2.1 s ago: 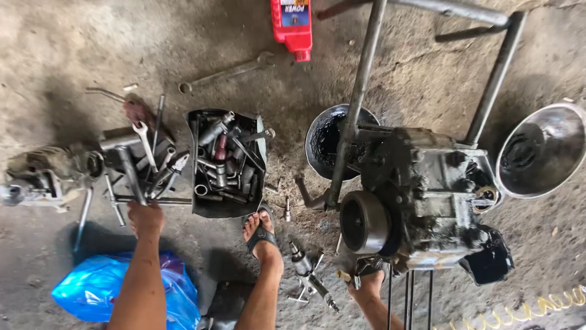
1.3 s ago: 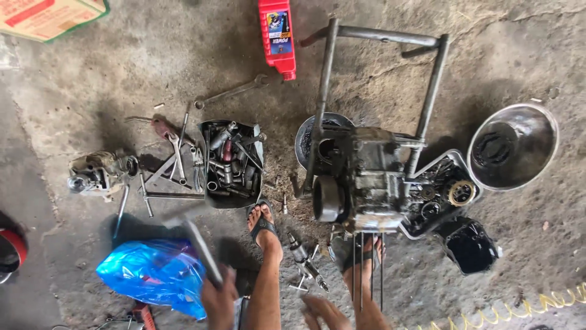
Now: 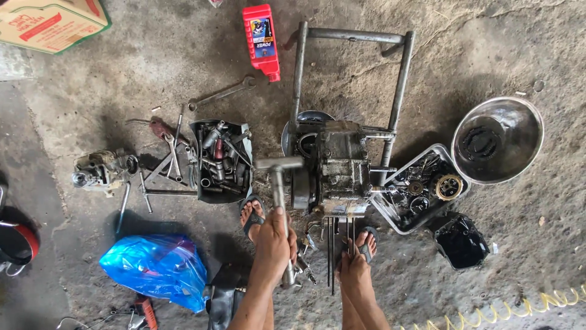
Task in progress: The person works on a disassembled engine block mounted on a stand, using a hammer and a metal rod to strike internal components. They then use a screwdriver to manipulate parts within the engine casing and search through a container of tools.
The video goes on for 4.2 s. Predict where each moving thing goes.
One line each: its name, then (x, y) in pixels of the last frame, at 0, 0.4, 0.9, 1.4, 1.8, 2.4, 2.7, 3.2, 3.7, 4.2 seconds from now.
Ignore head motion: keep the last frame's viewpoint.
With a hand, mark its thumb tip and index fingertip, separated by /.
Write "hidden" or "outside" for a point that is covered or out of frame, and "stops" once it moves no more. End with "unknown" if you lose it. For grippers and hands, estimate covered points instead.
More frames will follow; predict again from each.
steel hammer with pipe handle: (278, 191) (277, 188) (290, 191) (295, 252) (376, 277) (359, 275) (358, 263) (368, 257) (376, 256) (373, 248)
left hand: (281, 211)/(293, 222) (282, 211)/(296, 224) (287, 217)/(298, 227) (300, 283)/(301, 279) (293, 283)/(294, 279) (385, 173)/(383, 165) (397, 178)/(404, 157) (380, 173)/(397, 153) (374, 175)/(389, 145) (371, 173)/(379, 153)
right hand: (344, 252)/(358, 235) (346, 251)/(361, 235) (346, 251)/(354, 236) (327, 278)/(337, 260) (355, 284)/(360, 283) (353, 270)/(350, 281) (348, 261)/(347, 266) (364, 259)/(362, 261) (371, 261)/(371, 258) (368, 261)/(371, 245)

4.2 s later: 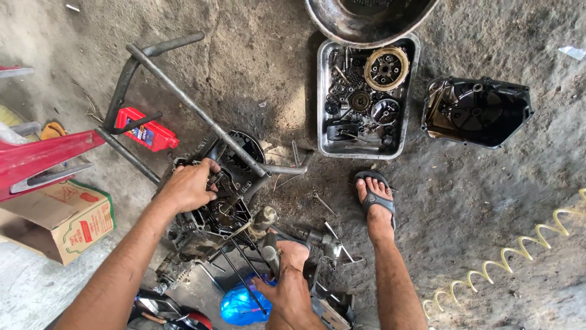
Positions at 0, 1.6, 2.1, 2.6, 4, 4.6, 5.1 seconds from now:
steel hammer with pipe handle: (272, 257) hidden hidden hidden (268, 260) (106, 240) (100, 274)
T-handle socket wrench: (169, 237) (169, 237) (170, 240) (170, 282) (127, 315) (169, 271) (182, 253)
left hand: (214, 198)/(215, 170) (238, 260)/(243, 261) (211, 247)/(209, 249) (215, 262)/(207, 257) (165, 273)/(172, 263) (167, 253)/(174, 241) (164, 251)/(170, 241)

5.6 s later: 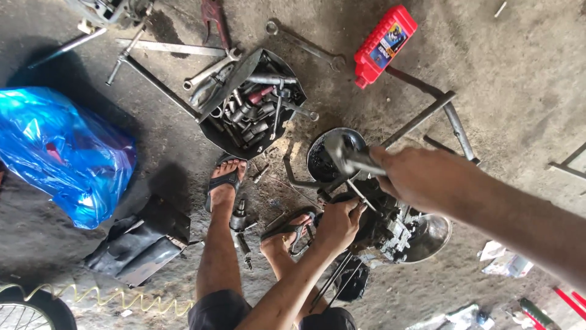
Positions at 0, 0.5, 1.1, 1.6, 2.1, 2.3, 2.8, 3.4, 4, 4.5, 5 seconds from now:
steel hammer with pipe handle: (362, 162) (352, 151) (353, 144) (350, 157) (360, 147) (366, 153) (361, 141) (365, 149) (370, 160) (376, 159) (379, 157)
T-handle socket wrench: (346, 211) (348, 211) (348, 209) (347, 209) (348, 207) (348, 207) (350, 208) (351, 207) (351, 207) (355, 210) (359, 213)
left hand: (362, 206)/(361, 208) (364, 209)/(364, 210) (366, 207)/(366, 207) (366, 207)/(365, 209) (367, 205)/(365, 206) (367, 205)/(364, 207) (369, 208)/(367, 202) (371, 208)/(370, 199) (376, 211)/(374, 200) (376, 212)/(374, 200) (380, 210)/(379, 197)
right hand: (380, 184)/(376, 163) (372, 174)/(370, 159) (376, 166)/(370, 147) (380, 165)/(378, 155) (387, 167)/(384, 162) (391, 165)/(385, 159) (377, 161)/(375, 149) (393, 160)/(384, 151) (402, 169)/(391, 159) (403, 172)/(394, 160) (402, 172)/(397, 157)

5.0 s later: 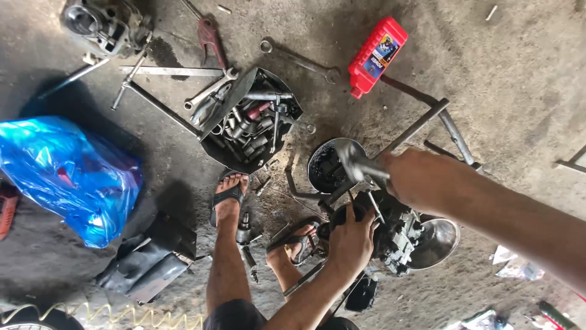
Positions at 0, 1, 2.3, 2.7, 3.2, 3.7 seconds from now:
steel hammer with pipe handle: (368, 169) (380, 180) (387, 160) (380, 162) (379, 175) (383, 171)
right hand: (391, 183)/(386, 167) (402, 198)/(397, 187) (402, 187)/(401, 175) (402, 186)/(399, 181) (398, 187)/(394, 181) (398, 196)/(397, 185)

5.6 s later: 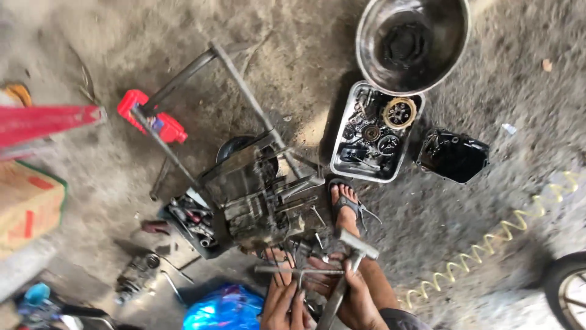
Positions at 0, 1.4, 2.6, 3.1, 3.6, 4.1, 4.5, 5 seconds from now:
steel hammer with pipe handle: (346, 275) (292, 261) (295, 256) (296, 256) (300, 256) (321, 256) (344, 254) (356, 256)
T-handle socket wrench: (299, 279) hidden hidden hidden hidden hidden hidden (316, 292)
dark gearshift shaft with arm: hidden hidden (295, 184) (306, 181) (333, 148) (298, 188) (300, 208) (380, 153)
left hand: (304, 293)/(305, 284) (279, 193)/(280, 185) (284, 196)/(287, 171) (297, 187)/(296, 171) (327, 157)/(324, 148) (293, 184)/(295, 175) (301, 209)/(300, 195) (375, 158)/(374, 143)
right hand: (351, 264)/(330, 256) (290, 270)/(303, 260) (288, 268)/(300, 269) (288, 267)/(306, 245) (289, 269)/(298, 258) (307, 259)/(314, 265) (332, 243)/(333, 249) (351, 242)/(350, 245)

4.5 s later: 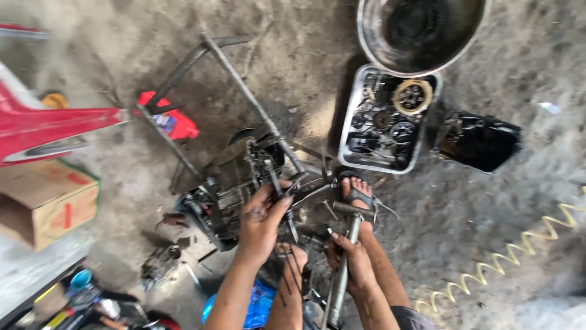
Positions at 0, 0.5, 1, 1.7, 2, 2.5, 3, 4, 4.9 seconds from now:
steel hammer with pipe handle: (348, 249) (366, 253) (367, 267) (425, 228) (435, 229) (431, 223) (313, 247) stops
T-handle socket wrench: hidden (322, 289) (330, 281) (430, 287) (434, 284) (390, 272) (339, 258) stops
engine block with long studs: (245, 192) (245, 192) (245, 192) (245, 192) (245, 192) (262, 194) (270, 190) (286, 178) (284, 241)
dark gearshift shaft with arm: (284, 197) (389, 140) (402, 138) hidden hidden hidden hidden hidden hidden
left hand: (291, 199)/(291, 184) (386, 146)/(385, 130) (392, 230)/(390, 225) (317, 311)/(324, 310) (278, 291)/(279, 286) (275, 271)/(283, 254) (272, 275)/(297, 254) (292, 262)/(289, 236) (226, 325)/(221, 307)
right hand: (334, 237)/(336, 244) (359, 237)/(359, 240) (372, 236)/(364, 237) (413, 234)/(419, 238) (344, 187)/(355, 180) (338, 193)/(344, 179) (338, 212)/(339, 200) (224, 168)/(255, 143) (306, 220)/(321, 191)

